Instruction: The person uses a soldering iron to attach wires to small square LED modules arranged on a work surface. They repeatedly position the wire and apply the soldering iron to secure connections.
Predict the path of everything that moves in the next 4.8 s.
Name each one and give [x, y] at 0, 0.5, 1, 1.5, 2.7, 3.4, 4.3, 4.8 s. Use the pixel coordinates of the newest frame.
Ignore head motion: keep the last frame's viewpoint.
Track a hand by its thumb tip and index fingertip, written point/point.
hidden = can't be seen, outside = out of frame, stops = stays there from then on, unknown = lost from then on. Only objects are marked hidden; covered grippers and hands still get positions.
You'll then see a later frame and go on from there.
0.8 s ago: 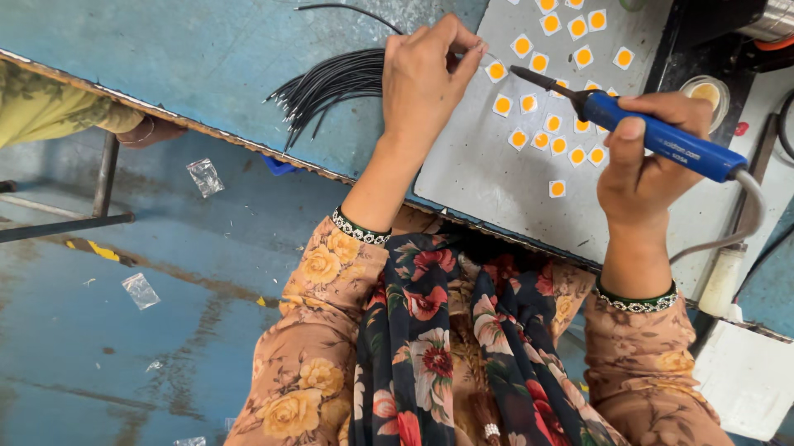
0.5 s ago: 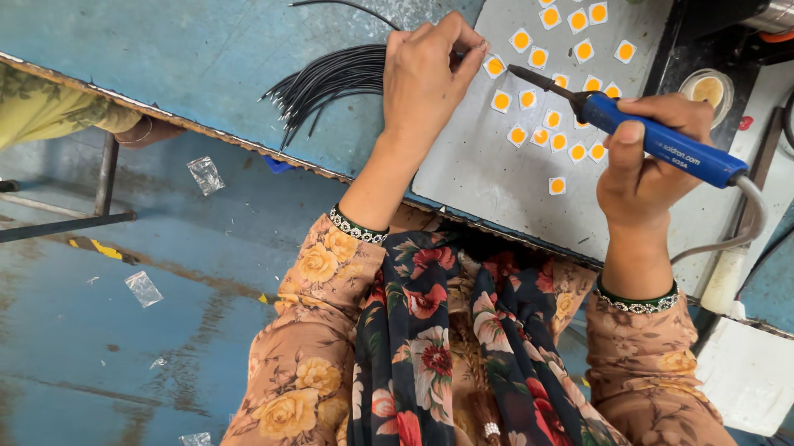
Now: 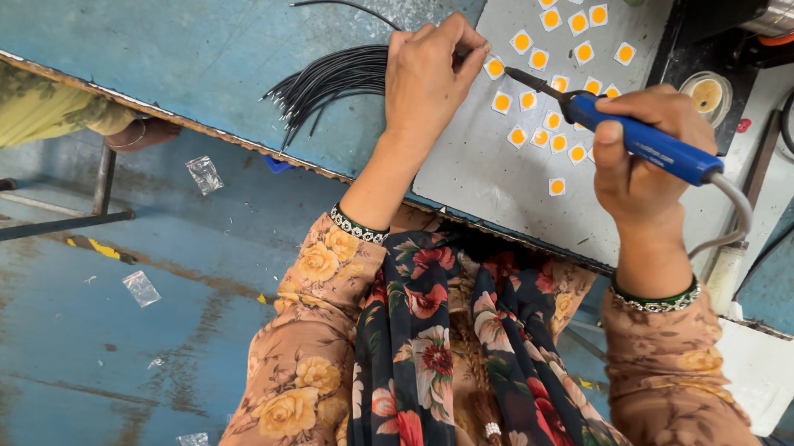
blue soldering iron: [614, 123] [667, 114] [631, 110] [610, 109] [650, 119] [618, 127] [650, 176] [642, 174]
thin silver solder wire: [488, 50] [478, 35] [476, 46] [475, 48] [498, 52] [497, 50] [504, 78] [504, 80]
left hand: [486, 47]/[472, 49] [475, 32]/[460, 38] [473, 39]/[459, 44] [472, 38]/[459, 44] [496, 53]/[487, 53] [496, 48]/[485, 48] [502, 81]/[492, 79] [501, 82]/[491, 78]
right hand: [596, 121]/[609, 111] [638, 116]/[657, 98] [607, 106]/[627, 92] [585, 101]/[605, 94] [655, 119]/[656, 105] [597, 128]/[617, 115] [659, 180]/[667, 157] [647, 180]/[661, 156]

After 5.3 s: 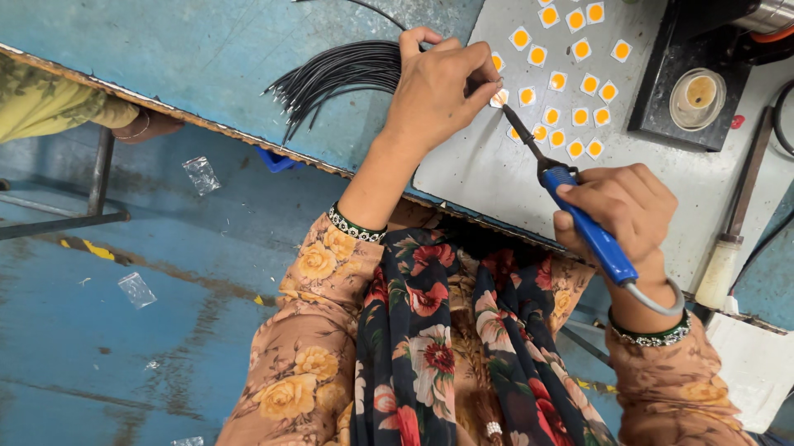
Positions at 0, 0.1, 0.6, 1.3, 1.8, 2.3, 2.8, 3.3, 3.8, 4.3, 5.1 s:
blue soldering iron: [573, 202] [582, 198] [641, 180] [621, 155] [616, 156] [645, 148] [677, 181] [699, 207] [726, 242] [715, 242] [789, 207]
thin silver solder wire: [498, 84] [500, 79] [485, 86] [479, 82] [478, 81] [480, 77] [486, 83] [470, 144] [479, 148] [469, 149] [467, 149]
left hand: [498, 84]/[487, 83] [500, 79]/[486, 79] [484, 84]/[477, 81] [474, 83]/[466, 83] [476, 81]/[468, 83] [478, 80]/[469, 80] [490, 85]/[478, 81] [479, 144]/[473, 143] [484, 148]/[483, 146] [475, 150]/[473, 147] [477, 150]/[472, 147]
right hand: [553, 198]/[575, 190] [561, 197]/[585, 188] [637, 189]/[657, 158] [617, 158]/[635, 135] [610, 159]/[626, 138] [637, 156]/[666, 131] [695, 192]/[708, 169] [734, 222]/[730, 202] [769, 269]/[749, 249] [755, 272]/[737, 251] outside/[763, 238]

